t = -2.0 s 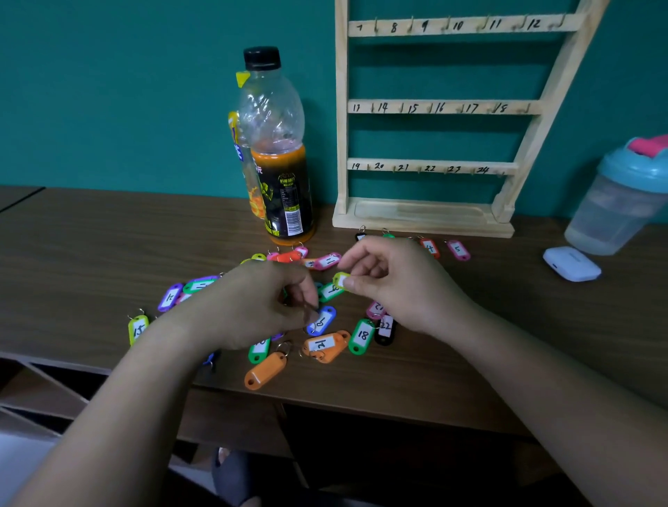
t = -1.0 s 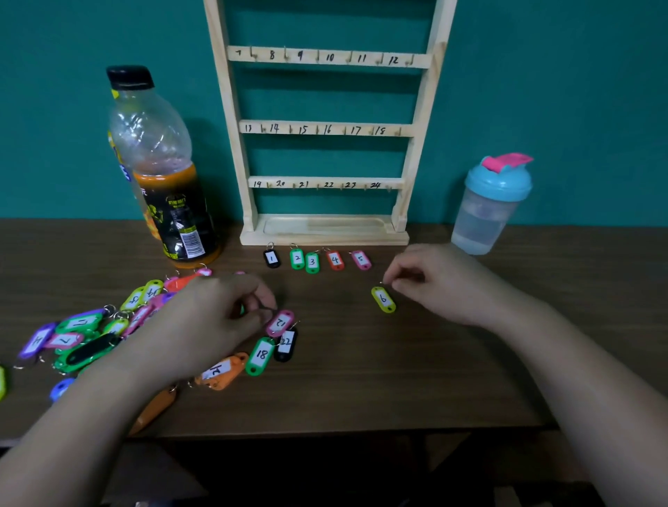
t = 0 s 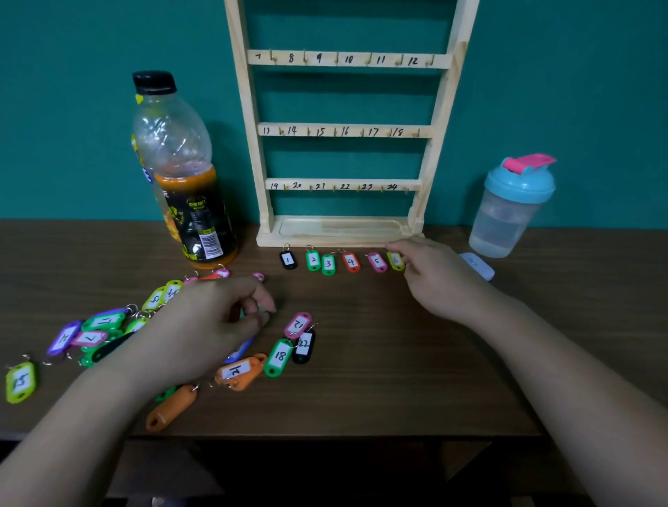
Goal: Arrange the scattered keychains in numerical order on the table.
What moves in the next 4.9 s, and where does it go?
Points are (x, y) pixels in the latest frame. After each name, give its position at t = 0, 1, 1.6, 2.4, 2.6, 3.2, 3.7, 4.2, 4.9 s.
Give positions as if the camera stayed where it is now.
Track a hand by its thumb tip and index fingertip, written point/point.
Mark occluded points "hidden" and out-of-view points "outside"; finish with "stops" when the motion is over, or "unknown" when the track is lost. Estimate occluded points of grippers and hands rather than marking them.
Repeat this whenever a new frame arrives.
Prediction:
orange key tag 4: hidden hidden (210, 337) (212, 332) (215, 331) (280, 264) (351, 257) hidden hidden
blue key tag 7: hidden hidden (181, 347) (181, 341) (180, 338) (207, 314) (234, 305) (245, 299) (254, 290)
left hand: (259, 319)/(270, 313) (248, 325)/(244, 326) (181, 306)/(182, 303) (180, 348)/(182, 336) (181, 345)/(180, 334) (210, 312)/(193, 311) (238, 298)/(248, 289) (247, 287)/(246, 284) (232, 302)/(240, 289)
right hand: (409, 264)/(385, 241) (316, 317)/(293, 314) (281, 326)/(264, 316) (207, 330)/(205, 320) (207, 331)/(208, 318) (280, 268)/(280, 259) (350, 247)/(354, 247) (317, 245)/(313, 246) (275, 297)/(269, 282)

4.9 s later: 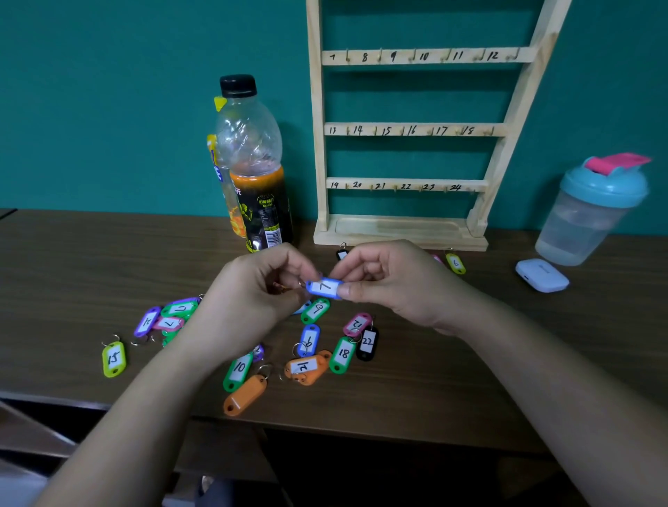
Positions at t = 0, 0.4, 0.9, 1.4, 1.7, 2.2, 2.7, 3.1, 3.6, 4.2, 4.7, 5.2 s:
blue key tag 7: (325, 287) (334, 293) (342, 303) (339, 312) (337, 315) (337, 315) (337, 315) (340, 307) (347, 280) stops
green key tag 2: (254, 314) (254, 314) (254, 314) (254, 314) (254, 314) (256, 307) (265, 301) (262, 289) (255, 300) (293, 289) (337, 265) (370, 254)
purple key tag 5: (258, 292) (258, 292) (258, 292) (258, 292) (258, 292) (258, 292) (258, 292) (258, 292) (258, 292) hidden hidden (268, 278)
left hand: (300, 298)/(311, 285) (310, 290)/(313, 283) (308, 287)/(309, 283) (270, 294)/(274, 289) (243, 292)/(250, 289) (263, 319)/(256, 303) (267, 307)/(259, 296) (255, 288)/(260, 285) (252, 295)/(256, 289) (287, 282)/(271, 274) (301, 281)/(290, 275) (257, 277)/(255, 271)
right hand: (342, 295)/(337, 281) (340, 292)/(339, 285) (348, 300)/(348, 298) (344, 298)/(342, 291) (336, 290)/(332, 286) (325, 295)/(320, 294) (369, 291)/(325, 297) (374, 308)/(335, 299) (364, 285)/(345, 272) (314, 298)/(310, 287) (343, 270)/(345, 265) (372, 251)/(377, 247)

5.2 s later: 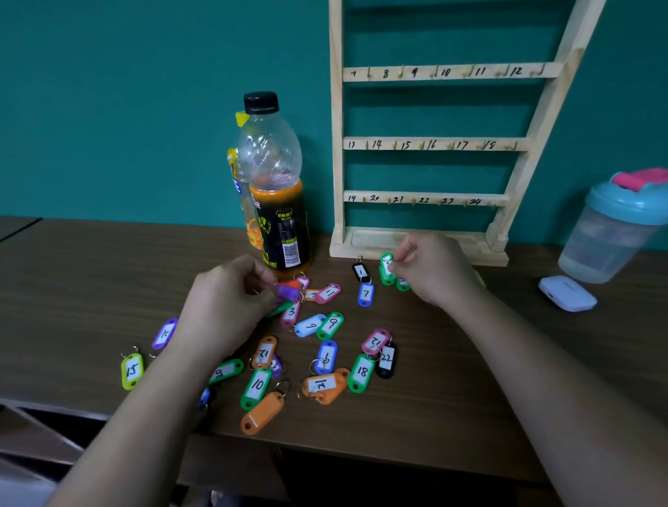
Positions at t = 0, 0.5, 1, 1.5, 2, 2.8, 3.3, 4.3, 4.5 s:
purple key tag 5: (287, 293) (286, 291) (302, 278) (324, 295) (407, 268) (441, 277) (460, 282) stops
red key tag 23: (291, 284) hidden hidden hidden hidden hidden (289, 288) (320, 289) (340, 299)
left hand: (274, 291)/(272, 284) (286, 300)/(295, 279) (292, 274)/(300, 284) (312, 297)/(319, 297) (341, 307)/(344, 305) (317, 291)/(323, 292) (295, 291)/(301, 277) (322, 293)/(320, 289) (338, 307)/(337, 299)
right hand: (389, 265)/(394, 261) (381, 263)/(385, 265) (351, 272)/(348, 273) (334, 290)/(330, 285) (410, 253)/(404, 250) (437, 255)/(428, 250) (362, 294)/(358, 293) (355, 292)/(343, 277) (353, 289)/(341, 274)

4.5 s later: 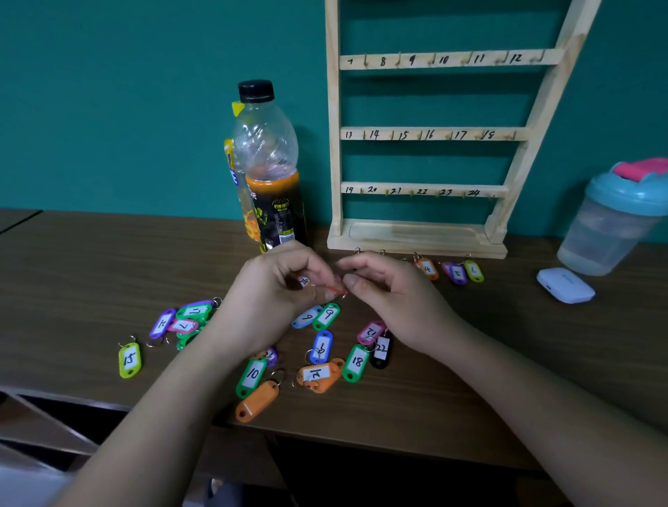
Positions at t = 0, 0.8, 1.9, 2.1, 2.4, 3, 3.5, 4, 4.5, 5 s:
red key tag 23: (336, 290) (330, 309) (344, 339) stops
left hand: (333, 297)/(332, 289) (332, 286)/(327, 278) (280, 301)/(283, 291) (276, 312)/(281, 294) (274, 307)/(281, 291) (263, 285)/(270, 274) (275, 289)/(272, 286) (267, 293)/(259, 292) (277, 290)/(278, 290) (299, 303)/(292, 294)
right hand: (349, 280)/(337, 265) (339, 315)/(343, 315) (349, 304)/(346, 307) stops

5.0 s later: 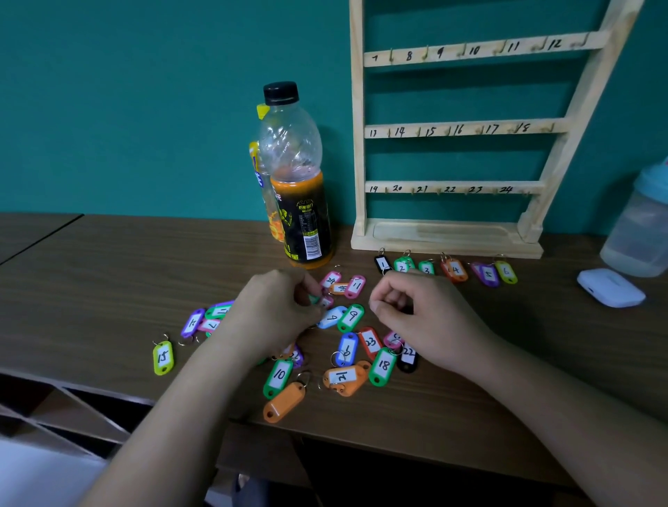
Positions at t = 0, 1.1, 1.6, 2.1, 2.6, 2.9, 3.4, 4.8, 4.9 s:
pink key tag 3: (327, 302) (340, 302) (369, 285) (422, 262) stops
pink key tag 18: hidden hidden hidden hidden (278, 314) (278, 314) (290, 315) (305, 320) (305, 320)
left hand: (324, 304)/(317, 295) (339, 299)/(328, 298) (367, 278)/(360, 283) (303, 273)/(311, 276) (266, 285)/(268, 284) (281, 311)/(278, 302) (299, 324)/(287, 300) (303, 311)/(307, 302) (302, 312)/(309, 303)
right hand: (375, 309)/(373, 311) (375, 306)/(372, 307) (377, 278)/(375, 274) (425, 251)/(428, 250) (411, 257)/(410, 260) (374, 277)/(372, 281) (363, 294)/(361, 296) stops

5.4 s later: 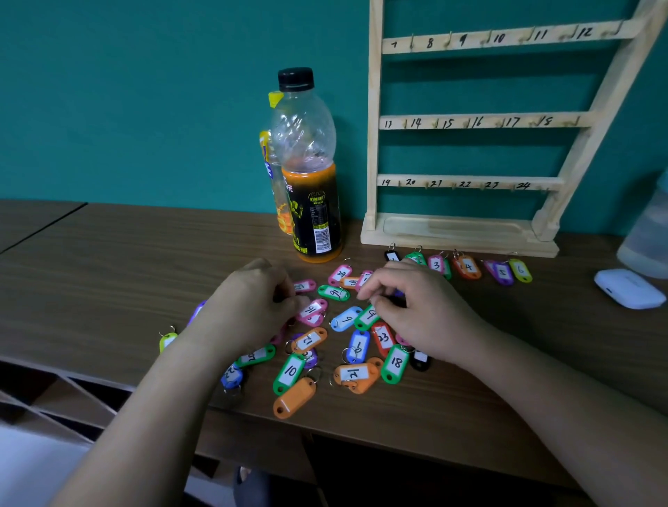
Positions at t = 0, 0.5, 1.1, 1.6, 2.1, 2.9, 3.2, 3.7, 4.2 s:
pink key tag 16: (312, 308) (322, 306) (305, 296) (299, 299) stops
green key tag 13: (237, 340) (237, 340) (237, 340) (237, 340) (236, 341) (252, 278) stops
black key tag: (240, 330) (240, 330) (240, 330) (240, 330) (241, 327) (230, 289) (226, 278) (224, 280) (228, 267)
left hand: (304, 295)/(289, 298) (309, 317)/(306, 305) (292, 285)/(284, 286) (245, 293)/(252, 290) (246, 332)/(242, 318) (222, 272)/(229, 271) (197, 277)/(224, 274) (215, 274)/(210, 273) (227, 266)/(214, 269)

